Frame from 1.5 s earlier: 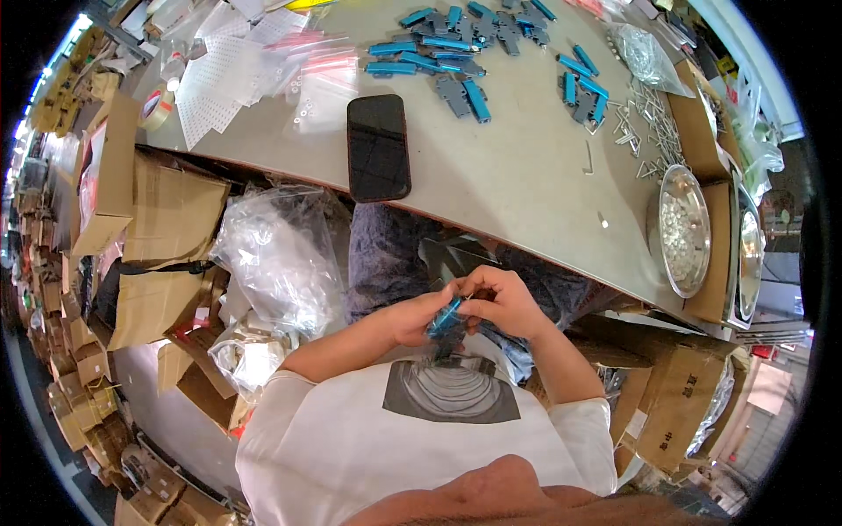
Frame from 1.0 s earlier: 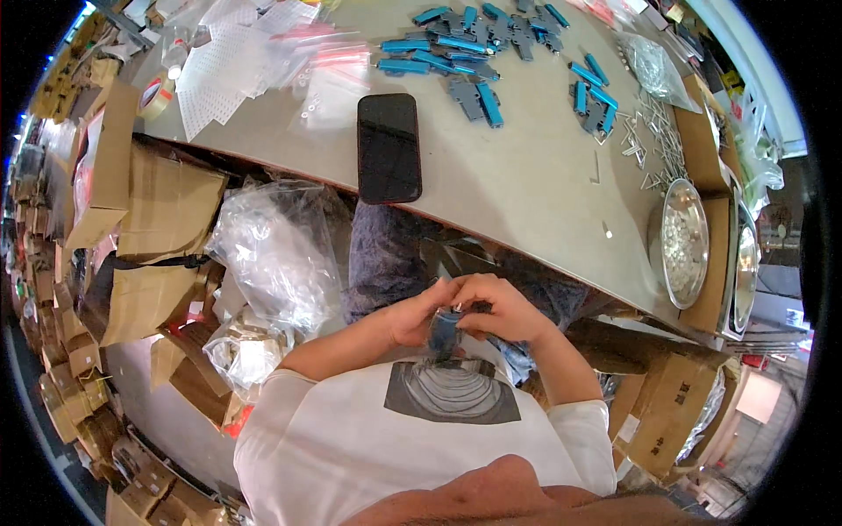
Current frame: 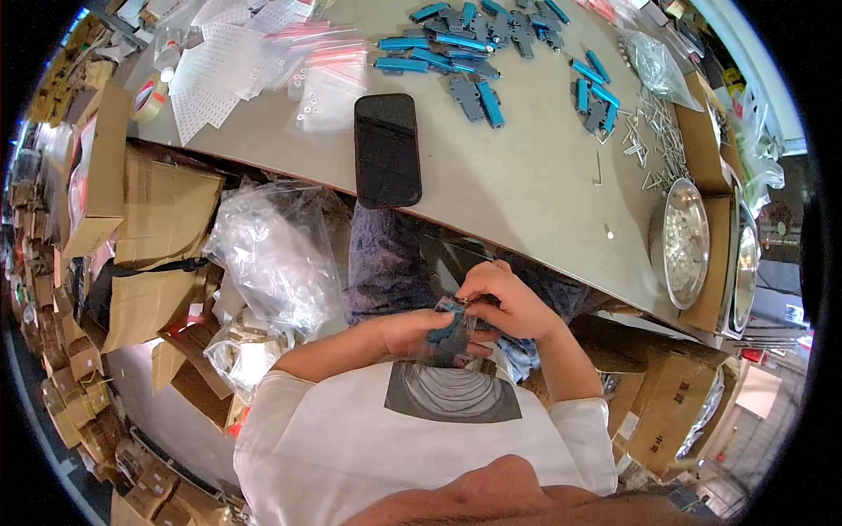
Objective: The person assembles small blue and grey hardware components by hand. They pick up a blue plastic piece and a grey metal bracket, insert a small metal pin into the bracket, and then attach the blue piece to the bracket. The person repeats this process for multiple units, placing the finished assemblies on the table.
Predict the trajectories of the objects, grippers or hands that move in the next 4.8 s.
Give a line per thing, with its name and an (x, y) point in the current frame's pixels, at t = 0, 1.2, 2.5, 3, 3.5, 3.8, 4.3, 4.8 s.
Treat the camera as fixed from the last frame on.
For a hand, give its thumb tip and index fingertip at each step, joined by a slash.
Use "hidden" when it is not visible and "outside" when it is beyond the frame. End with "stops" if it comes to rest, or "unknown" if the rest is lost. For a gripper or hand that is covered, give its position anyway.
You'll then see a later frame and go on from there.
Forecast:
small clear zip bag of parts: (446, 334) (446, 311) (477, 338) (478, 325) (485, 297) (489, 302) (490, 304) (491, 294)
blue and grey push latch: (447, 329) (442, 318) (469, 344) hidden hidden hidden hidden hidden
blue and grey push latch: (488, 104) (490, 96) (501, 301) (487, 327) (489, 302) (491, 306) (492, 309) (491, 301)
left hand: (455, 315)/(490, 323) (447, 321)/(476, 289) (477, 277)/(511, 319) (485, 290)/(514, 306) (495, 326)/(505, 305) (497, 330)/(504, 310) (499, 333)/(507, 316) (497, 324)/(510, 286)
right hand: (470, 314)/(460, 301) (497, 113)/(504, 77) (505, 291)/(514, 269) (501, 314)/(501, 298) (510, 303)/(513, 290) (507, 311)/(514, 294) (509, 315)/(517, 296) (559, 249)/(564, 235)

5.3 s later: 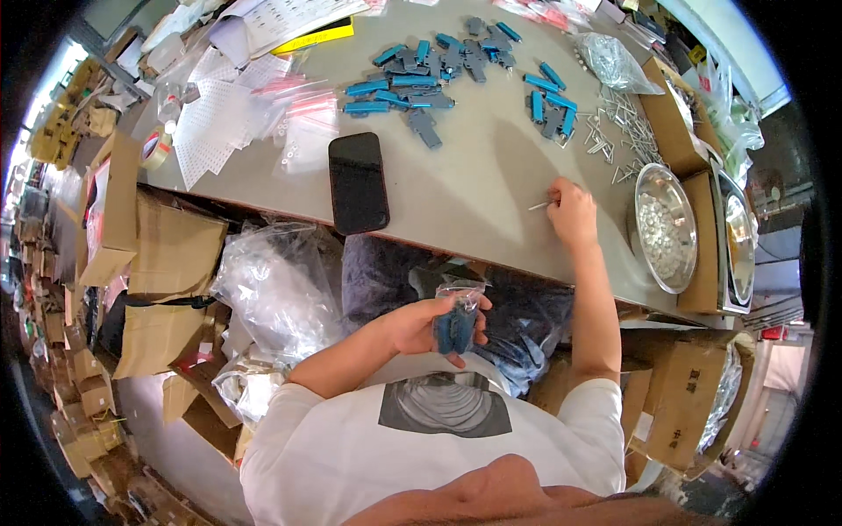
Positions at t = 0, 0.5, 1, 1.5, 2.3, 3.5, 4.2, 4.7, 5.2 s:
small clear zip bag of parts: (455, 320) (462, 336) (462, 329) (473, 313) (534, 323) hidden hidden hidden hidden
small metal hex key: (541, 205) (487, 304) hidden hidden hidden hidden hidden hidden hidden
small clear zip bag: hidden hidden hidden hidden hidden (310, 187) (388, 259) (447, 294) (447, 302)
pile of blue and grey latches: (400, 87) (400, 87) (400, 87) (400, 87) (400, 87) (403, 85) (495, 144) stops
left hand: (449, 297)/(487, 305) (462, 302)/(494, 324) (462, 325)/(494, 320) (465, 302)/(471, 296) (483, 302)/(485, 291) (324, 231)/(327, 209) (392, 272)/(390, 266) (444, 292)/(446, 284) (445, 303)/(444, 289)
right hand: (553, 201)/(551, 192) (503, 291)/(493, 288) (480, 322)/(484, 309) (483, 312)/(494, 304) (548, 345)/(563, 341) (364, 93)/(377, 66) (478, 155)/(488, 129) (468, 309)/(466, 294) (458, 323)/(458, 299)

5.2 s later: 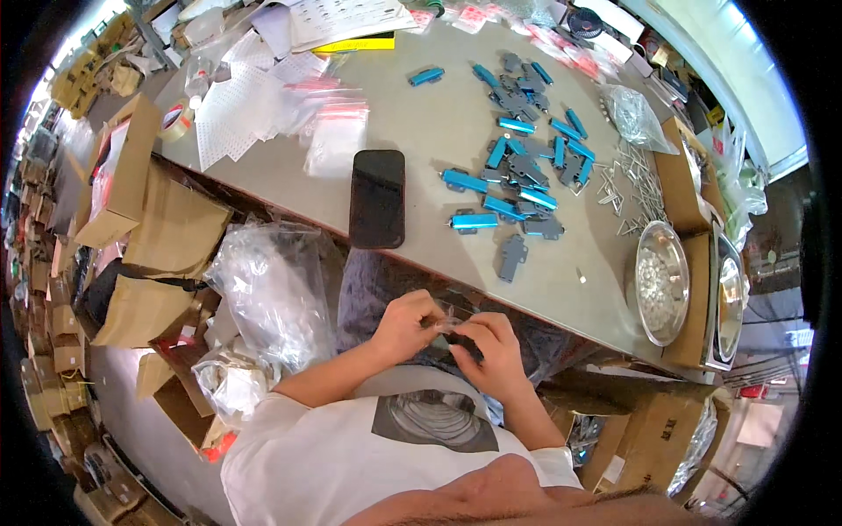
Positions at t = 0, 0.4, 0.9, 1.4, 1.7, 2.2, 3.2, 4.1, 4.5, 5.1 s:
small clear zip bag: (446, 329) (444, 337) (419, 337) (411, 344) (408, 344) (410, 322) (420, 345) (434, 352) (432, 383) (432, 382)
blue and grey push latch: (472, 221) (472, 221) (466, 217) (449, 291) (426, 320) (413, 320) (418, 355) (432, 361) (427, 396) hidden
blue and grey push latch: (463, 180) (463, 180) (463, 180) (463, 180) (463, 180) (445, 190) (452, 189) (442, 307) (432, 370) (432, 378)
left hand: (443, 329)/(444, 315) (445, 340)/(454, 309) (442, 334)/(448, 292) (435, 333)/(453, 294) (427, 327)/(451, 292) (424, 347)/(440, 289) (435, 323)/(444, 303) (436, 312)/(466, 323) (442, 323)/(469, 349) (444, 349)/(467, 356)
right hand: (454, 350)/(459, 327) (444, 369)/(444, 344) (449, 263)/(454, 221) (458, 279)/(458, 262) (436, 299)/(437, 288) (445, 203)/(434, 181) (454, 220)/(444, 204) (448, 293)/(447, 291) (444, 348)/(444, 339) (447, 365)/(446, 354)

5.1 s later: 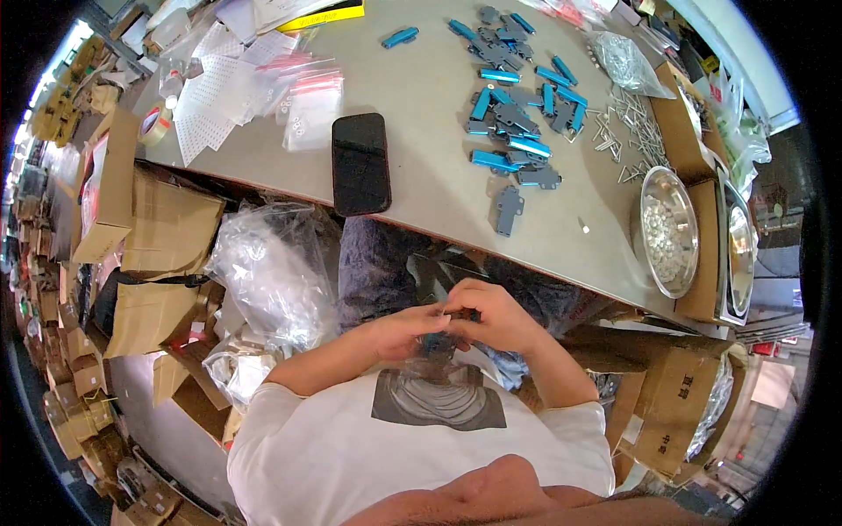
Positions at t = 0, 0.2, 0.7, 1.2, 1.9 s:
blue and grey push latch: (538, 176) (538, 176) (546, 187) (469, 301) (459, 312)
left hand: (445, 313)/(471, 318) (445, 300)/(471, 306) (440, 309)/(469, 304) (448, 307)/(486, 312) (446, 331)/(475, 329)
right hand: (450, 330)/(447, 318) (452, 327)/(451, 319) (556, 201)/(559, 181) (484, 298)/(485, 287) (473, 301)/(475, 289)

